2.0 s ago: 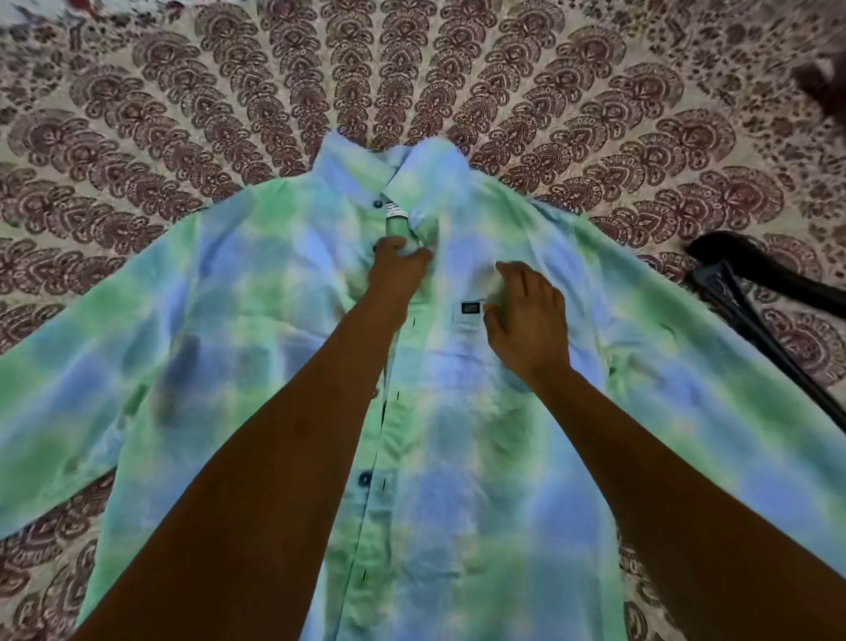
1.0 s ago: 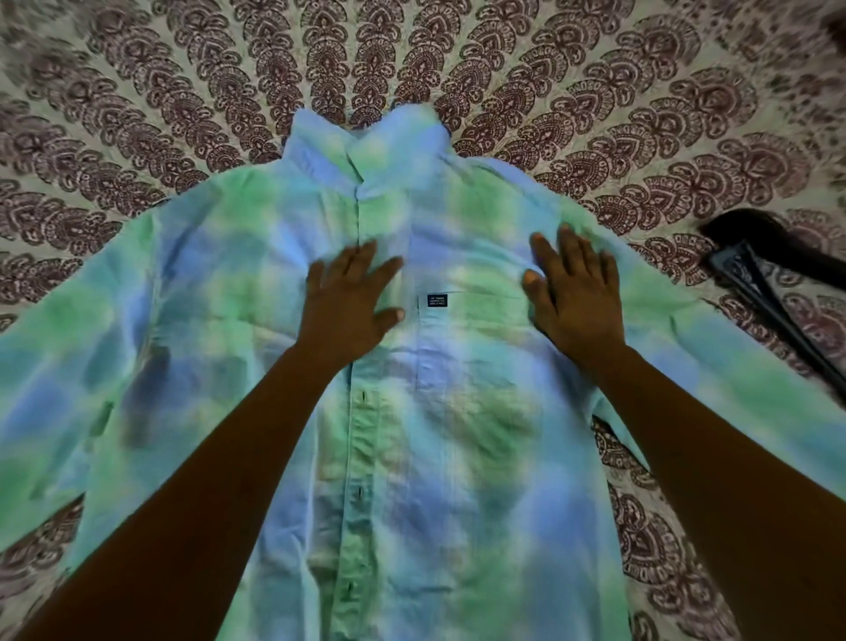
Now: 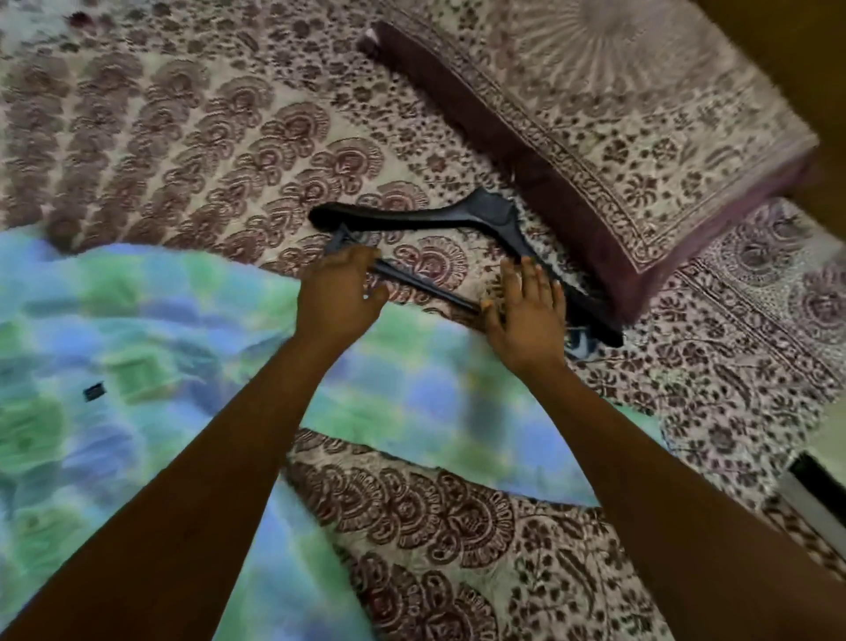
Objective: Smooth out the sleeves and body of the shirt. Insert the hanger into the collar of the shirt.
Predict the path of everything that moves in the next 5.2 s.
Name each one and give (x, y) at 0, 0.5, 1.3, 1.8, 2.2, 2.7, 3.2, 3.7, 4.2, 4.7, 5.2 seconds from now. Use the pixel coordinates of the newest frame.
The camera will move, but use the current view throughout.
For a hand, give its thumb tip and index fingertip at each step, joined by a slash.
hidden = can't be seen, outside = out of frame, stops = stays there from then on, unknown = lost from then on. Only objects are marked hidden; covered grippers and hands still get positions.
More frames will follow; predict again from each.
green and blue plaid shirt: (59, 509) (59, 509) (59, 509) (59, 509) (59, 509) outside outside outside (24, 513) (20, 515) outside
black plastic hanger: (469, 238) (458, 246) (81, 297) outside outside outside outside (57, 290) (60, 278) (104, 266) (105, 260)
left hand: (387, 286)/(372, 255) (438, 231)/(431, 205) outside outside outside outside outside outside outside (1, 401)/outside outside
right hand: (489, 300)/(506, 258) (515, 295)/(537, 260) (183, 389)/(217, 324) outside/(28, 412) outside outside/(12, 374) outside outside (58, 260)/(65, 222) (89, 251)/(103, 233) (87, 253)/(100, 229)

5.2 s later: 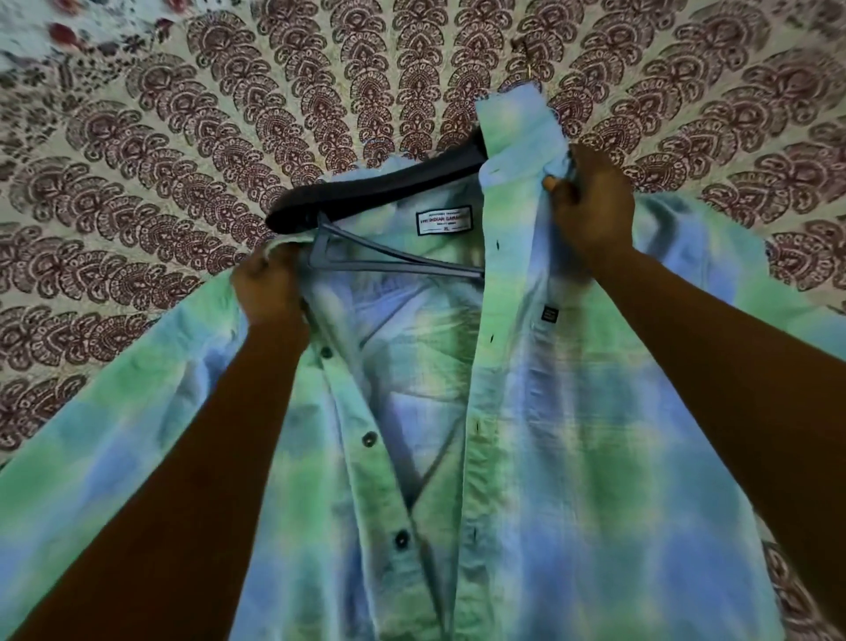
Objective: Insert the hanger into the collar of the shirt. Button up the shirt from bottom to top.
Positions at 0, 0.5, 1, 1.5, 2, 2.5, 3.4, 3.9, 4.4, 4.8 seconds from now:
green and blue plaid shirt: (449, 434) (422, 434) (434, 427) (457, 442) (454, 438) (454, 440) (461, 433) (457, 452) (447, 525) (448, 539)
black plastic hanger: (463, 178) (448, 194) (434, 177) hidden hidden hidden hidden hidden hidden hidden
left hand: (303, 246)/(315, 252) (203, 169)/(242, 187) (395, 175)/(402, 195) (421, 376)/(429, 362) (357, 609)/(359, 593) (404, 621)/(356, 575) outside outside outside outside
right hand: (556, 174)/(568, 150) (547, 190)/(553, 164) (518, 176)/(529, 155) (474, 346)/(482, 298) outside/(481, 624) outside outside outside outside outside

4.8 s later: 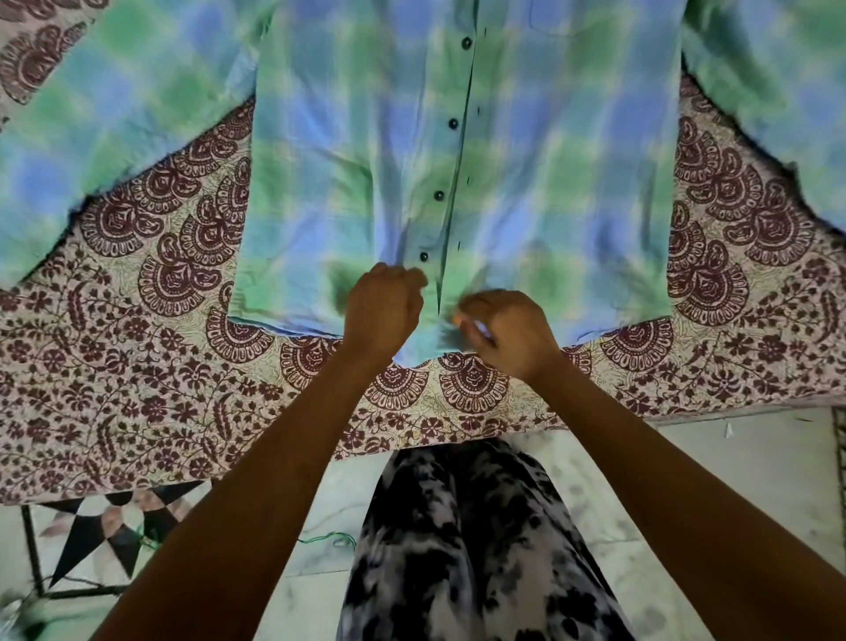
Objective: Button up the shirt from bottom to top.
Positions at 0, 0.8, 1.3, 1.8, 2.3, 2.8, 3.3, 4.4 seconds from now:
green and blue plaid shirt: (471, 63) (468, 70) (470, 77) (469, 78) (471, 76) (471, 76) (468, 83) (470, 84)
left hand: (412, 288)/(421, 286) (420, 248)/(418, 249) (440, 249)/(451, 248) (451, 247)/(457, 241) (455, 248)/(461, 241) (453, 246)/(467, 242) (447, 244)/(449, 240) (448, 241)/(448, 231)
right hand: (461, 317)/(458, 309) (476, 262)/(469, 254) (474, 276)/(475, 254) (474, 275)/(466, 252) (477, 250)/(466, 249) (460, 254)/(463, 248) stops

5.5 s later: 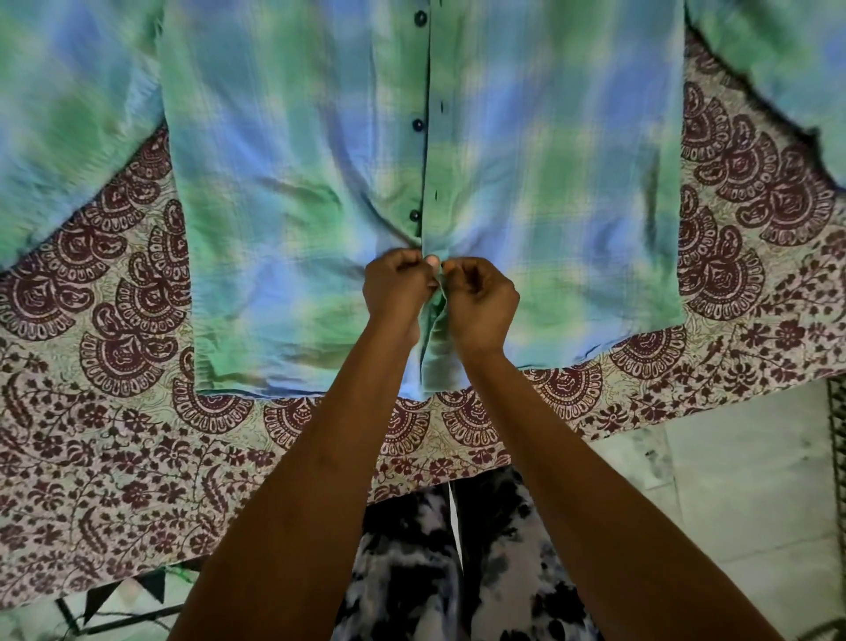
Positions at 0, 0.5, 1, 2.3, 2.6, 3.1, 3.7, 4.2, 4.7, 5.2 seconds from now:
green and blue plaid shirt: (428, 56) (428, 61) (428, 64) (436, 21) (437, 19) (434, 19) (434, 23) (433, 26) (432, 28) (427, 32)
left hand: (434, 260)/(431, 260) (433, 269)/(442, 279) (428, 259)/(425, 270) (435, 185)/(439, 186) (433, 185)/(438, 183) (432, 190)/(440, 184) (427, 195)/(437, 185) (430, 193)/(434, 186) (428, 207)/(440, 188) (424, 188)/(430, 183)
right hand: (452, 267)/(445, 269) (456, 269)/(445, 268) (453, 276)/(441, 275) (460, 222)/(458, 200) (462, 227)/(453, 197) (457, 221)/(447, 191) (459, 201)/(448, 192) (454, 206)/(448, 188) (447, 202)/(451, 191) (440, 200)/(440, 194)

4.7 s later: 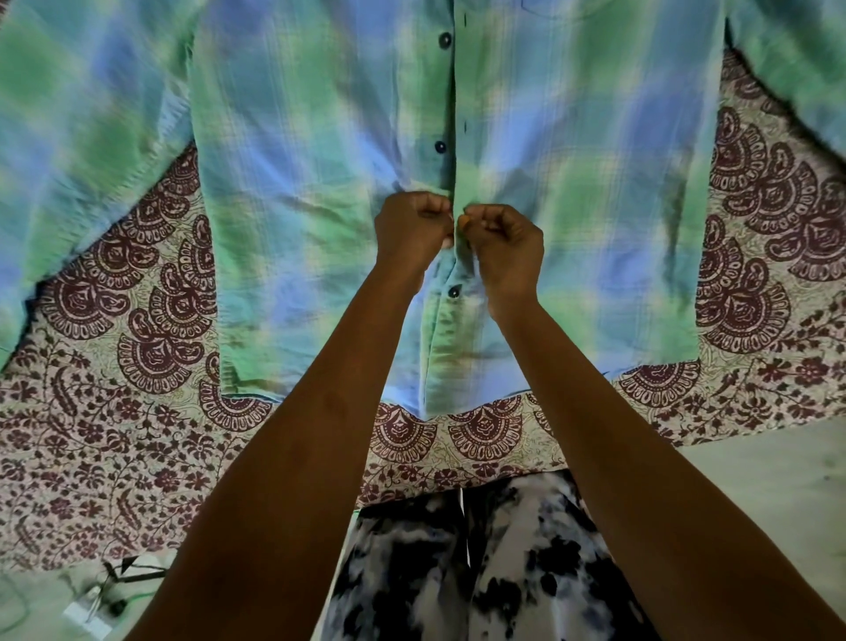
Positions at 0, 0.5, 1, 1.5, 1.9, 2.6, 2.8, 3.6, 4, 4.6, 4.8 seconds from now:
green and blue plaid shirt: (455, 56) (450, 58) (450, 59) (453, 46) (455, 46) (462, 42) (463, 40) (455, 30) (451, 29) (460, 33) (460, 35)
left hand: (443, 230)/(456, 213) (440, 211)/(446, 207) (433, 218)/(436, 210) (407, 178)/(419, 174) (433, 153)/(441, 146) (440, 122)/(453, 115) (445, 120)/(454, 114) (456, 122)/(460, 120) (449, 125)/(448, 115) (445, 117)/(451, 116) (439, 126)/(445, 126)
right hand: (462, 226)/(467, 217) (456, 224)/(456, 218) (463, 217)/(453, 219) (472, 182)/(471, 176) (478, 142)/(478, 133) (469, 142)/(465, 132) (480, 129)/(458, 142) (470, 127)/(467, 130) (467, 115)/(466, 137) (467, 142)/(468, 148) (467, 142)/(463, 139)

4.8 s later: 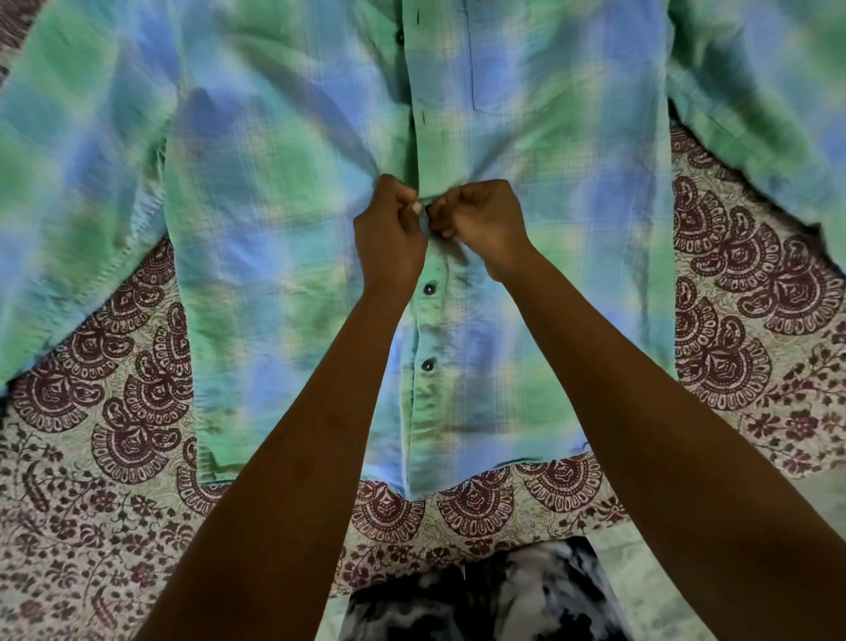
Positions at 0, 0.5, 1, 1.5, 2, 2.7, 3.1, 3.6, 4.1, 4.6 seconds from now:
green and blue plaid shirt: (419, 130) (414, 122) (429, 141) (432, 142) (431, 141) (423, 140) (425, 141) (423, 137) (423, 130) (435, 133)
left hand: (406, 208)/(412, 207) (391, 177)/(390, 174) (399, 129)/(418, 124) (417, 105)/(426, 99) (416, 107)/(423, 103) (421, 103)/(419, 98) (418, 107)/(419, 100) (413, 106)/(418, 97) (386, 32)/(398, 30) (400, 13)/(409, 16)
right hand: (434, 223)/(429, 222) (441, 163)/(450, 166) (444, 130)/(452, 135) (442, 131)/(440, 116) (448, 122)/(434, 106) (434, 128)/(430, 116) (439, 113)/(432, 116) (439, 102)/(426, 103) (420, 65)/(433, 41) (444, 28)/(437, 26)

